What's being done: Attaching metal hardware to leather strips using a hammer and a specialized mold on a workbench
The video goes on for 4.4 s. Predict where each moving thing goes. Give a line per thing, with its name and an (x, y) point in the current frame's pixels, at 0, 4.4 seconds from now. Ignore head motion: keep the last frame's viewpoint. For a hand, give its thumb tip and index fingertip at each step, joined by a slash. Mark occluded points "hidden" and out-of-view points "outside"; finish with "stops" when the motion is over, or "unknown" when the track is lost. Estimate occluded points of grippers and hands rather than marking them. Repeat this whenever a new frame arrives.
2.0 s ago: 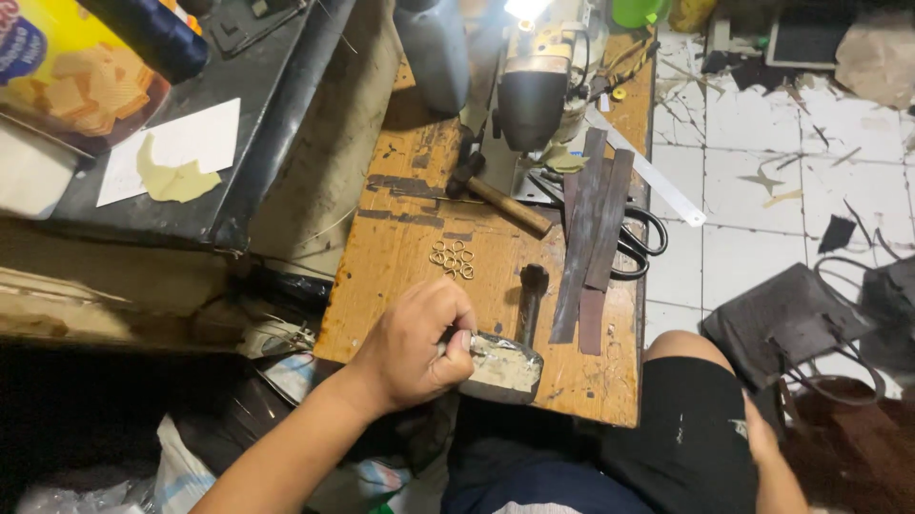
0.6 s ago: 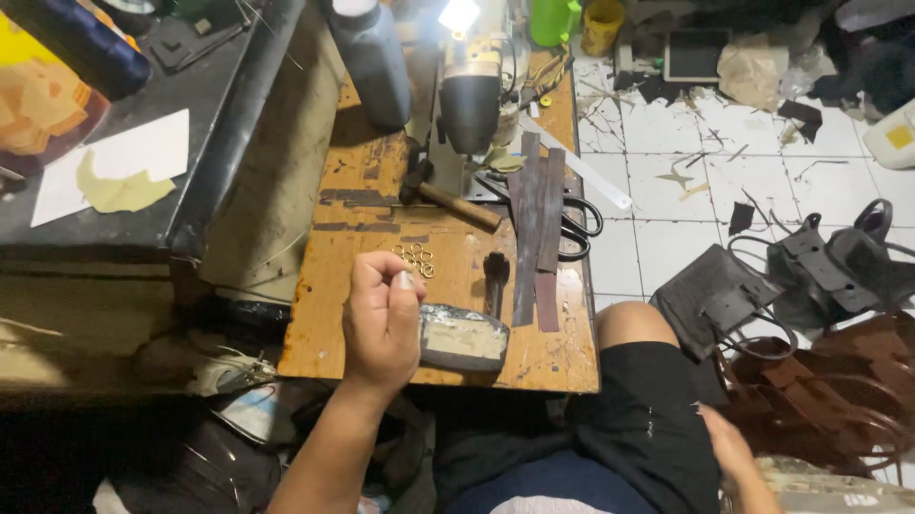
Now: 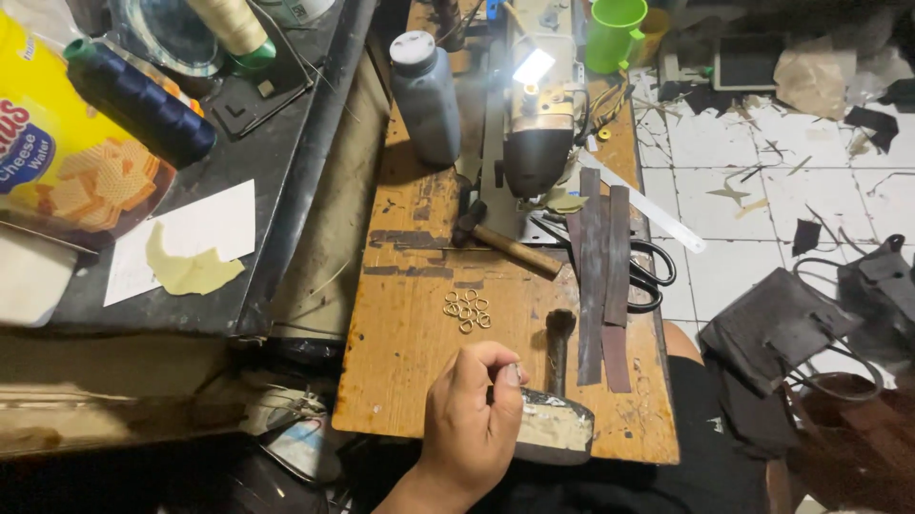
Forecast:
left hand: (507, 368)/(511, 359) (480, 394)/(470, 402)

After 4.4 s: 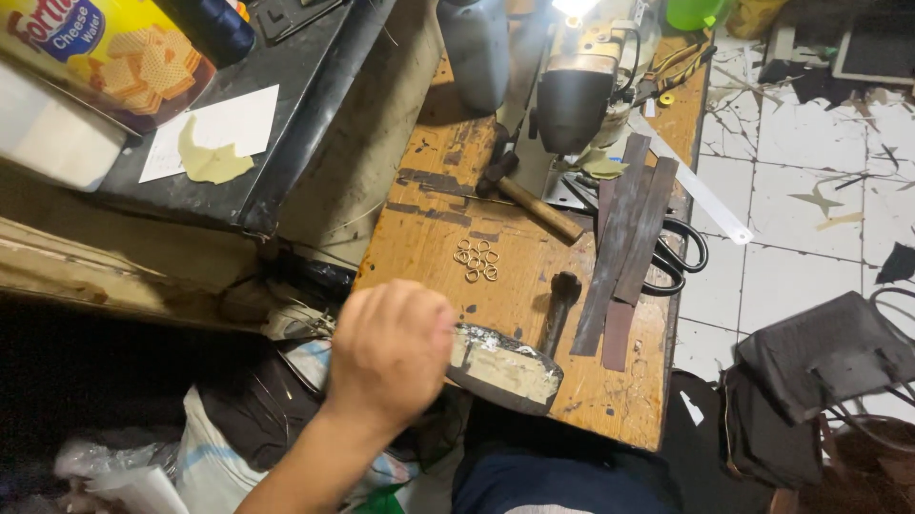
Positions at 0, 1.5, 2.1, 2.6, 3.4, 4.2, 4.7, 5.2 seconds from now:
iron shoe-last anvil (mold): (503, 367) (505, 375) (499, 364) (525, 374) (528, 374) (506, 362) stops
dark brown leather strip: (645, 231) (645, 231) (645, 231) (645, 231) (645, 231) (645, 231) (658, 235) (691, 263)
left hand: (444, 313)/(436, 322) (503, 355)/(487, 325) (492, 354)/(492, 332) (529, 351)/(532, 334) (527, 321)/(509, 320) unknown

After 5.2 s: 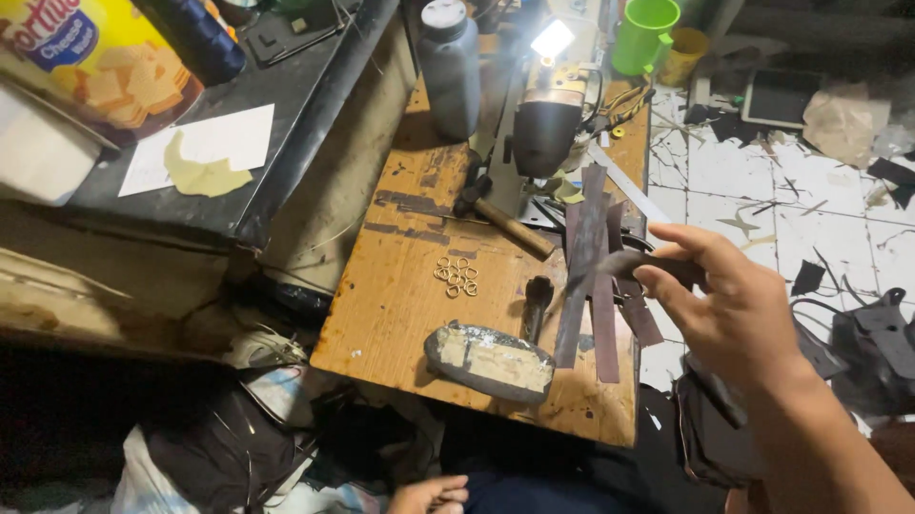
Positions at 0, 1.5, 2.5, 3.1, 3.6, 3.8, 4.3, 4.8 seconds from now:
iron shoe-last anvil (mold): (493, 360) (493, 360) (493, 360) (493, 360) (501, 367) (495, 374) (521, 331) (529, 318)
wooden-handled hammer: (502, 221) (489, 212) (611, 412) (604, 406) stops
dark brown leather strip: (650, 266) (467, 363) (480, 379) (433, 366) (448, 369) (458, 366) (462, 346) (531, 324)
left hand: (459, 510)/(464, 477) (478, 372)/(467, 360) (487, 401)/(474, 399) (437, 390)/(422, 379) (448, 390)/(437, 385) (459, 386)/(448, 381) (464, 372)/(453, 364) (530, 350)/(520, 341)
right hand: (646, 278)/(658, 231) (503, 232)/(517, 229) (628, 433)/(633, 405) (553, 431)/(562, 357) (525, 378)/(505, 364) (509, 373)/(487, 364) (547, 336)/(531, 333) (574, 321)/(557, 283)

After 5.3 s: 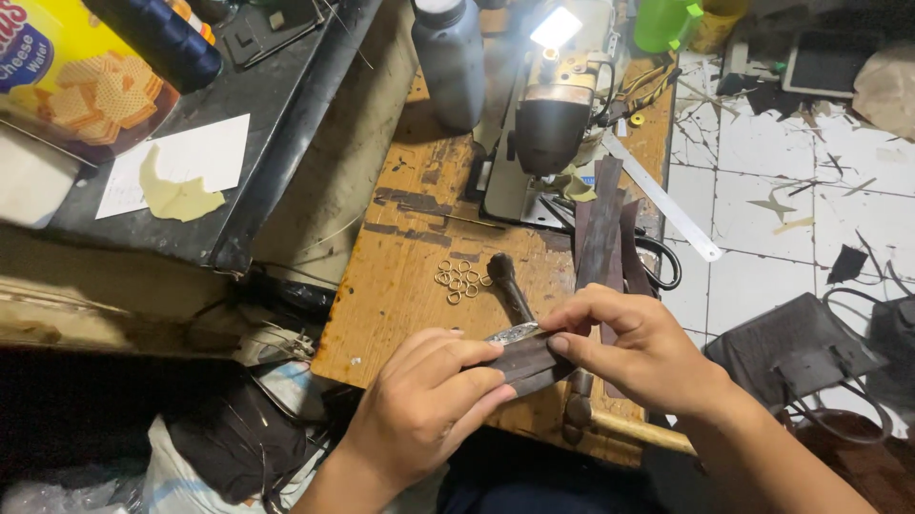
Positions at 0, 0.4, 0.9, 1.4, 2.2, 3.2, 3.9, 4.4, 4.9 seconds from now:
dark brown leather strip: (526, 361) (539, 362) (548, 354) (535, 353) stops
left hand: (510, 389)/(501, 378) (558, 384)/(534, 354) (553, 359)/(543, 352) (554, 358)/(547, 332) (555, 353)/(555, 347) stops
right hand: (555, 343)/(544, 328) (556, 339)/(548, 334) (570, 373)/(565, 328) (566, 354)/(564, 333) (573, 343)/(565, 342) (568, 345)/(575, 324) (566, 344)/(574, 321) (585, 333)/(577, 305) (564, 341)/(572, 316)

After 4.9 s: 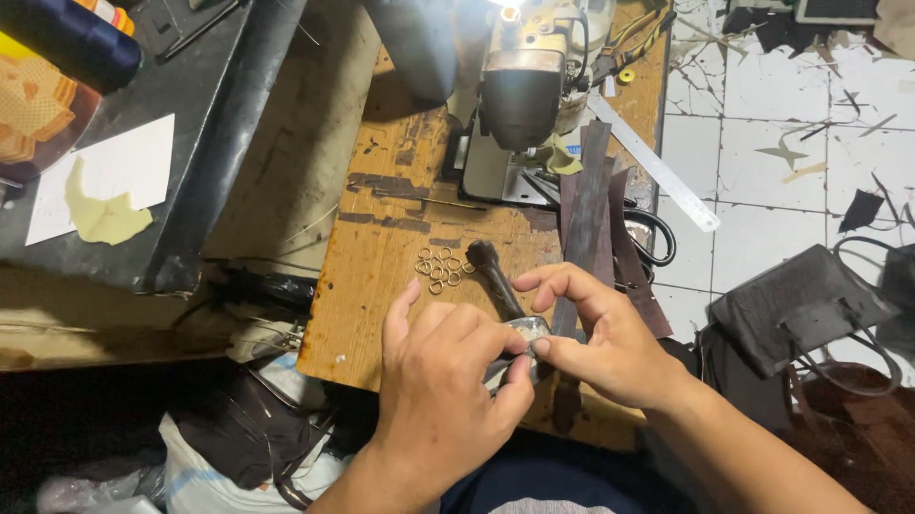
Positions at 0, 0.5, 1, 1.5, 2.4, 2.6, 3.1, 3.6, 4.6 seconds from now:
wooden-handled hammer: (600, 410) (600, 410) (604, 409) (714, 413) (610, 372) (620, 372) (619, 376) (599, 386) (601, 381)
dark brown leather strip: (503, 364) (502, 362) (503, 367) (507, 377) (498, 376) (493, 377) (493, 376) (492, 377) (484, 387)
left hand: (522, 360)/(518, 355) (520, 353)/(518, 356) (518, 356)/(518, 359) (526, 354)/(524, 360) (517, 361)/(516, 355) (509, 365)/(509, 365) (510, 362)/(507, 365) (510, 367)/(506, 362) (493, 364)/(485, 380)
right hand: (537, 343)/(544, 315) (542, 342)/(544, 308) (606, 437)/(620, 405) (711, 455)/(700, 433) (639, 424)/(636, 361) (642, 441)/(648, 358) (658, 430)/(660, 371) (645, 434)/(640, 386) (644, 430)/(641, 382)

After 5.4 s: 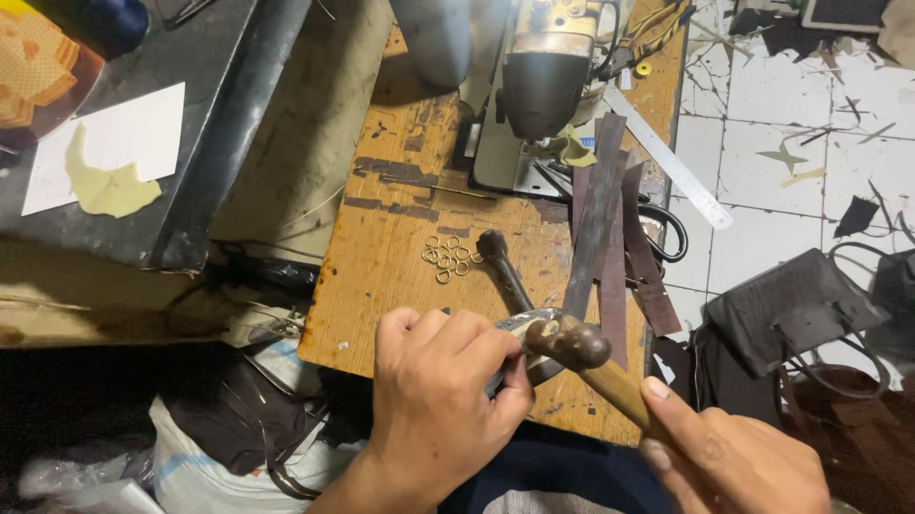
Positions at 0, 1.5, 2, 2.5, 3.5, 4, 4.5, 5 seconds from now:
wooden-handled hammer: (610, 381) (627, 371) (617, 372) (611, 376) (619, 390) (617, 384) (625, 377) (626, 374)
left hand: (514, 354)/(506, 364) (525, 361)/(522, 362) (524, 358)/(521, 356) (524, 363)/(517, 355) (509, 361)/(504, 371) (509, 363)/(507, 370) (536, 359)/(530, 357) (523, 362)/(518, 369)
right hand: (651, 426)/(652, 382) (665, 430)/(668, 373) (661, 426)/(663, 375) (654, 431)/(653, 379) (657, 438)/(657, 388) (656, 433)/(656, 384) (662, 433)/(666, 383) (661, 431)/(669, 379)

